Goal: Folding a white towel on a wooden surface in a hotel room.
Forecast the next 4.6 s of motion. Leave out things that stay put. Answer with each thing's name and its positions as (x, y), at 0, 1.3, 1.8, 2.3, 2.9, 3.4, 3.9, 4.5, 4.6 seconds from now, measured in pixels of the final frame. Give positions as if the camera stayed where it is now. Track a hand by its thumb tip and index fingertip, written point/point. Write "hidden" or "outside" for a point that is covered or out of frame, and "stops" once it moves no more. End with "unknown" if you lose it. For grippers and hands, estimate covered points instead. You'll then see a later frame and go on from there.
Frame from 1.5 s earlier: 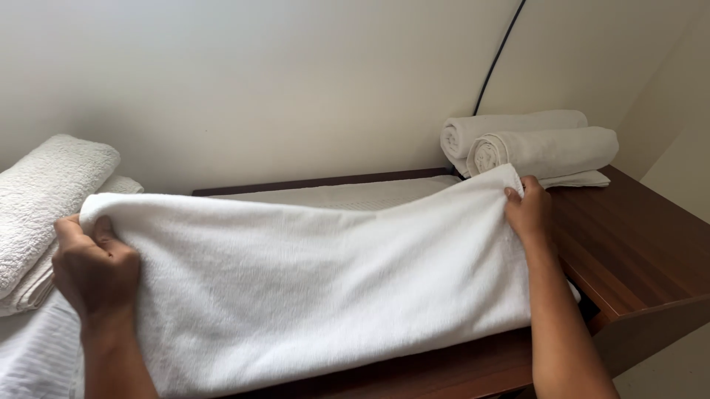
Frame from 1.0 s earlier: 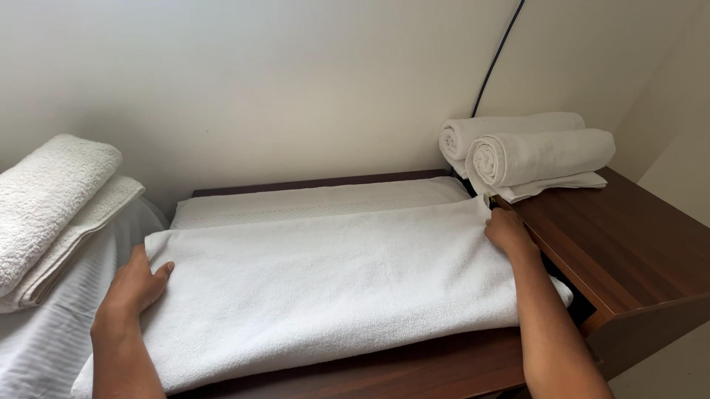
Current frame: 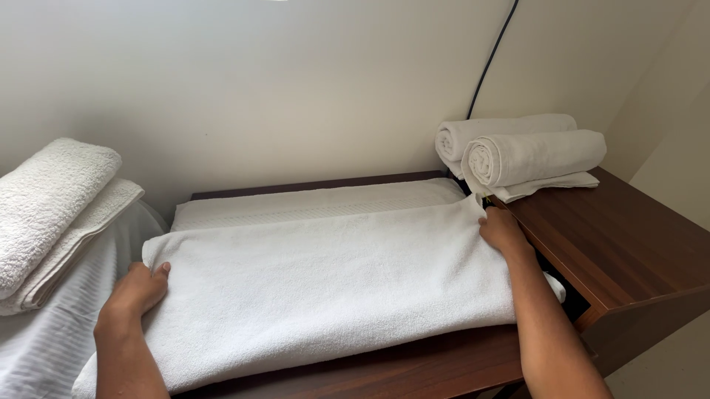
left hand: (164, 265)/(139, 272) (134, 247)/(127, 246) (165, 275)/(136, 297) (151, 288)/(115, 312) (148, 302)/(115, 324) (142, 270)/(123, 269) (156, 259)/(138, 263) (153, 280)/(125, 300) (152, 281)/(119, 299)
right hand: (483, 220)/(488, 221) (494, 198)/(498, 198) (490, 230)/(502, 226) (501, 238)/(505, 234) (506, 247)/(506, 238) (489, 220)/(491, 222) (484, 218)/(487, 211) (500, 243)/(503, 231) (502, 244)/(504, 231)

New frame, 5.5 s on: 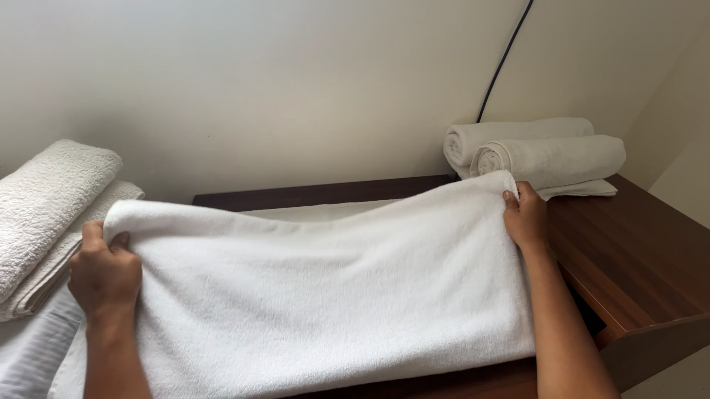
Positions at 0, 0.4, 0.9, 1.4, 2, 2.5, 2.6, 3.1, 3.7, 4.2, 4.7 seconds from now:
white towel: (331, 297) (339, 282) (335, 280) (341, 284) (340, 306) (335, 292) (337, 292) (333, 293) (335, 295) (332, 277) (331, 288)
left hand: (127, 239)/(117, 234) (171, 258)/(146, 266) (158, 276)/(137, 295) (153, 273)/(122, 292) (113, 235)/(101, 232) (148, 263)/(133, 277) (150, 265)/(131, 285) (144, 281)/(117, 299) (113, 244)/(111, 231) (145, 258)/(133, 227) (323, 271)/(315, 252)
right hand: (500, 198)/(503, 192) (494, 219)/(501, 219) (502, 238)/(506, 233) (508, 249)/(509, 237) (498, 195)/(501, 192) (486, 226)/(491, 223) (487, 227)/(493, 224) (499, 246)/(495, 229) (488, 196)/(490, 193) (479, 211)/(475, 202) (380, 255)/(388, 239)

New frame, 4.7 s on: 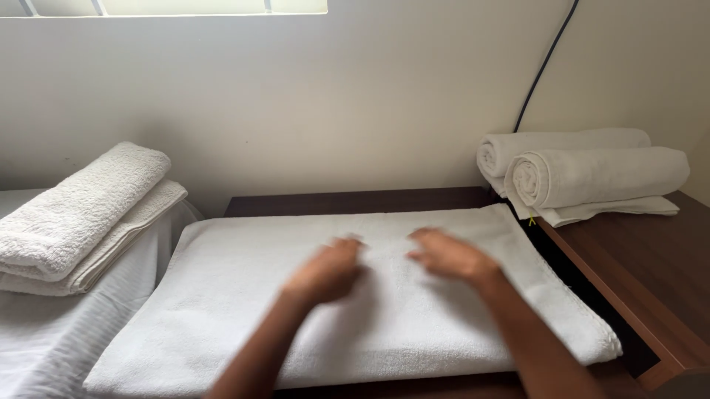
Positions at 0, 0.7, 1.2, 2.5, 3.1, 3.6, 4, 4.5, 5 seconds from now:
left hand: (355, 273)/(348, 254) (337, 253)/(314, 227) (298, 239)/(278, 219) (410, 285)/(392, 246) (466, 343)/(471, 299) (483, 342)/(472, 308) (502, 331)/(493, 298) (561, 345)/(549, 320) (511, 323)/(519, 316)
right hand: (411, 261)/(421, 245) (453, 232)/(470, 214) (455, 228)/(476, 209) (400, 258)/(411, 231) (434, 249)/(443, 222) (434, 248)/(444, 222) (433, 247)/(443, 221) (441, 251)/(446, 227) (440, 257)/(445, 225)

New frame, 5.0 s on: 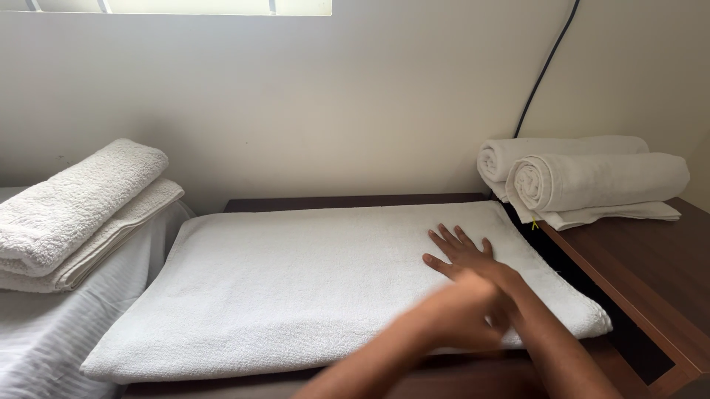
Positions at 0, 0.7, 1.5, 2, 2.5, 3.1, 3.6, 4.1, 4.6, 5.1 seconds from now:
white towel: (346, 282) (346, 282) (347, 281) (347, 281) (358, 277) (362, 272) (363, 273) (363, 271) (366, 268) (373, 268)
left hand: (492, 330)/(499, 324) (249, 248)/(237, 231) (180, 259)/(158, 275) (183, 263)/(149, 279) (191, 255)/(163, 274) (179, 286)/(143, 288) (192, 279)/(153, 290) (187, 267)/(155, 285) (183, 289)/(148, 286) (169, 280)/(155, 279)
right hand: (425, 265)/(431, 234) (428, 258)/(436, 233) (427, 259)/(435, 234) (430, 257)/(441, 232) (438, 255)/(448, 232) (449, 252)/(459, 230) (448, 254)/(460, 230) (446, 253)/(458, 230) stops

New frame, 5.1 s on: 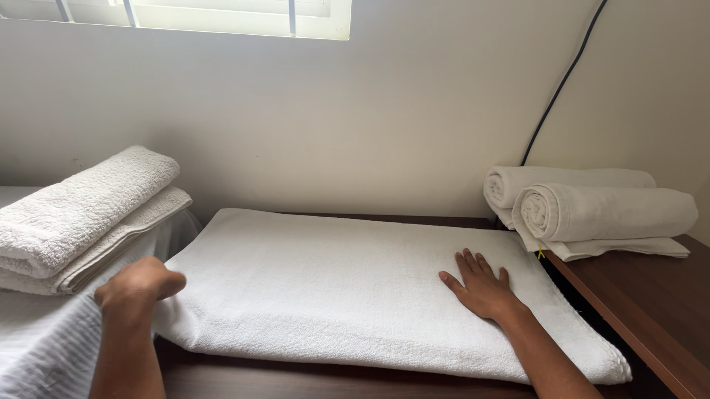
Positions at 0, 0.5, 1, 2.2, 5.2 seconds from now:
white towel: (375, 288) (399, 291) (419, 295) (426, 295) (399, 292)
left hand: (173, 288)/(159, 287) (298, 246)/(299, 242) (348, 306)/(342, 283) (377, 315)/(382, 287) unknown
right hand: (443, 277)/(460, 255) (442, 277)/(460, 255) (444, 278)/(461, 255) (443, 277)/(461, 255) (475, 269)/(481, 273)

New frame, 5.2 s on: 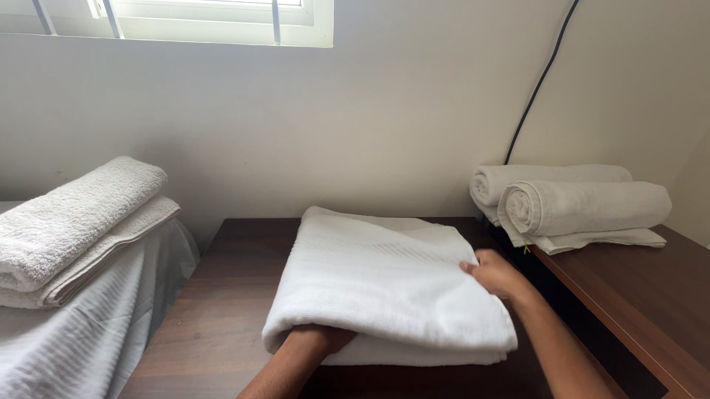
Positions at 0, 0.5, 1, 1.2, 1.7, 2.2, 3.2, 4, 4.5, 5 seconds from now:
white towel: (385, 288) (371, 282) (371, 281) (372, 279) (370, 280) (370, 276) (374, 271) (370, 278) stops
right hand: (457, 262)/(464, 266) (438, 277)/(454, 282) (441, 277)/(459, 285) (440, 277)/(451, 292) (439, 276)/(457, 281) (444, 263)/(452, 272) (447, 244)/(450, 209) (410, 266)/(424, 243) stops

